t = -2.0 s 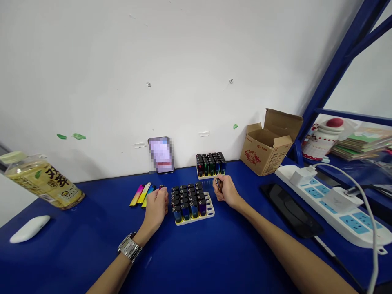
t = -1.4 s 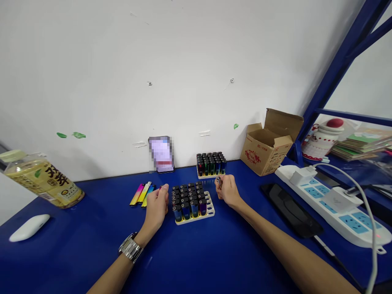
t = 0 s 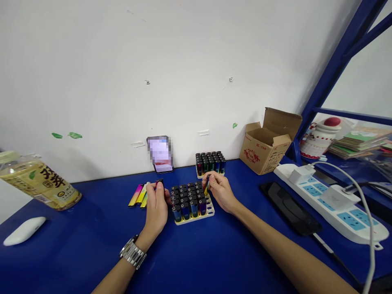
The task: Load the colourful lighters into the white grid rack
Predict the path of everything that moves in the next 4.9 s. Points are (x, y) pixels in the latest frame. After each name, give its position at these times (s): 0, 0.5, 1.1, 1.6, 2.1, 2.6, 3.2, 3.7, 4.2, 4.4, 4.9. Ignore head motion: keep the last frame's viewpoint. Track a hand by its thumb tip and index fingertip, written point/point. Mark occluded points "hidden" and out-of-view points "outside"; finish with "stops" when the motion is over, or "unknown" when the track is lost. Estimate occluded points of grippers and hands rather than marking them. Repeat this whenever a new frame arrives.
pink and gold lighter: (157, 185) (174, 192) (211, 186) (207, 193) (207, 191) (207, 190) (207, 190) (207, 190) (207, 190) (207, 190) hidden
white and yellow lighter: (142, 194) (142, 194) (146, 189) (156, 191) (167, 182) (225, 172) (217, 180) (217, 177) (222, 198) (210, 197) (208, 194)
blue and yellow lighter: (145, 201) (145, 201) (149, 191) (153, 190) (158, 189) (163, 189) hidden hidden hidden hidden hidden
pink and yellow lighter: (135, 195) (135, 195) (140, 188) (150, 187) (162, 182) (159, 186) stops
left hand: (161, 181)/(162, 189) (166, 196)/(170, 190) (151, 186)/(135, 188) (152, 195)/(149, 195) (170, 188)/(170, 180) (168, 186)/(166, 178) (167, 185)/(165, 186) stops
right hand: (210, 173)/(205, 180) (198, 192)/(190, 178) (216, 174)/(217, 183) (203, 193)/(216, 201) (197, 190)/(195, 185) (221, 170)/(219, 174) (215, 175)/(225, 185) (213, 172)/(220, 184) (212, 189)/(219, 192) (211, 189)/(215, 193) (204, 190)/(219, 198)

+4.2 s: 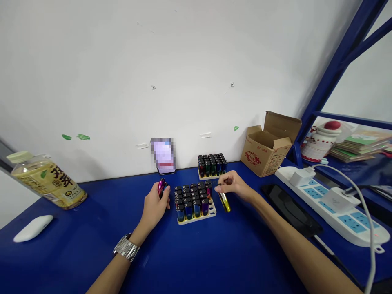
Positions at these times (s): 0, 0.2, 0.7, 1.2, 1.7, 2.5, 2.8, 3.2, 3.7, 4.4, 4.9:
white and yellow lighter: (224, 199) (212, 198) (210, 195) (210, 196) (210, 196) (210, 196) (210, 196) (210, 196) (210, 196) (210, 196) hidden
blue and yellow lighter: hidden hidden hidden (159, 185) (195, 199) (223, 179) (224, 180) (223, 180) (223, 181) (228, 205) (211, 199)
pink and yellow lighter: (161, 188) (161, 188) (162, 188) (155, 186) (179, 199) (160, 194) (161, 194) (164, 195) (163, 196) (165, 188) (163, 182)
left hand: (171, 186)/(169, 188) (171, 186)/(169, 188) (172, 186)/(169, 188) (171, 183)/(168, 180) (186, 198)/(189, 197) (161, 183)/(161, 201) (161, 183)/(162, 200) (162, 186)/(163, 202) (161, 186)/(163, 203) (160, 182)/(169, 191) (160, 182)/(166, 184)
right hand: (214, 190)/(221, 194) (213, 190)/(217, 194) (207, 191)/(221, 199) (208, 186)/(213, 194) (191, 205)/(187, 196) (214, 177)/(225, 187) (217, 178)/(224, 186) (217, 178)/(224, 186) (215, 179)/(223, 188) (214, 194)/(221, 199) (209, 190)/(214, 196)

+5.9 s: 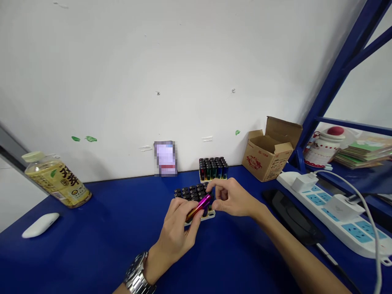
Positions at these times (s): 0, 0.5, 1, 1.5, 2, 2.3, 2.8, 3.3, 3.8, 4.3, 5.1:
white grid rack: (203, 215) (196, 214) (198, 213) (198, 213) (196, 204) (197, 198) stops
pink and yellow lighter: (200, 207) (218, 204) (214, 203) (212, 204) (209, 195) (212, 191) hidden hidden hidden hidden hidden
bunch of yellow, white and blue lighters: hidden hidden hidden hidden hidden hidden hidden hidden hidden (183, 180) (174, 181)
left hand: (198, 211)/(201, 205) (183, 203)/(184, 194) (175, 193)/(176, 186) (173, 192)/(177, 187) unknown
right hand: (203, 209)/(209, 200) (216, 200)/(223, 199) (208, 200)/(221, 198) (205, 215)/(220, 206) (194, 202)/(200, 176) (198, 195)/(205, 173) (199, 195)/(204, 175) stops

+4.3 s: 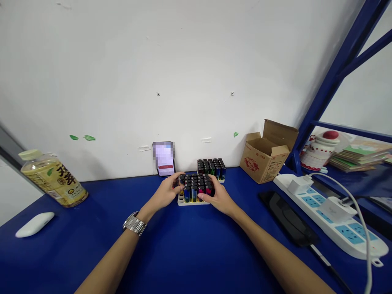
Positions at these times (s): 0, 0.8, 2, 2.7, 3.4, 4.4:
bunch of yellow, white and blue lighters: (181, 180) (172, 182) (156, 188) (158, 191) stops
bunch of blue, red and green lighters: hidden hidden hidden hidden (186, 193) (180, 187)
left hand: (186, 186)/(187, 174) (185, 184)/(181, 181) (161, 183)/(150, 179) (185, 191)/(184, 194) (189, 191)/(185, 190) (185, 183)/(182, 182)

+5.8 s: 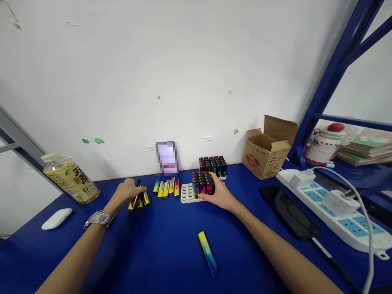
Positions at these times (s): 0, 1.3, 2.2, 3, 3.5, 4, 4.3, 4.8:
bunch of pink and yellow lighters: hidden hidden (189, 174) (190, 183) (181, 189) (187, 194) (162, 193) (162, 207)
left hand: (149, 185)/(139, 190) (181, 188)/(179, 177) (185, 167)/(185, 171) (199, 185)/(195, 176) (190, 180)/(188, 180) (196, 185)/(195, 187) (178, 182)/(171, 189) (169, 195)/(161, 201)
right hand: (199, 195)/(204, 173) (202, 199)/(202, 175) stops

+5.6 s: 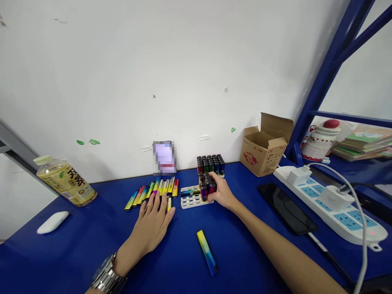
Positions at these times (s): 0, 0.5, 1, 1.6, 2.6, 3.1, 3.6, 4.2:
teal and yellow lighter: (190, 193) (193, 188) (184, 179) (184, 183) (184, 183) (184, 183) (184, 183) hidden
bunch of red and purple lighters: hidden hidden (207, 184) (204, 182) (206, 180) (205, 181) (206, 179) (188, 172)
left hand: (171, 209)/(167, 195) (188, 190)/(186, 192) (191, 181)/(188, 181) (212, 187)/(206, 173) (211, 184)/(202, 166) (214, 189)/(203, 168) (211, 186)/(207, 170) (197, 169)/(188, 164)

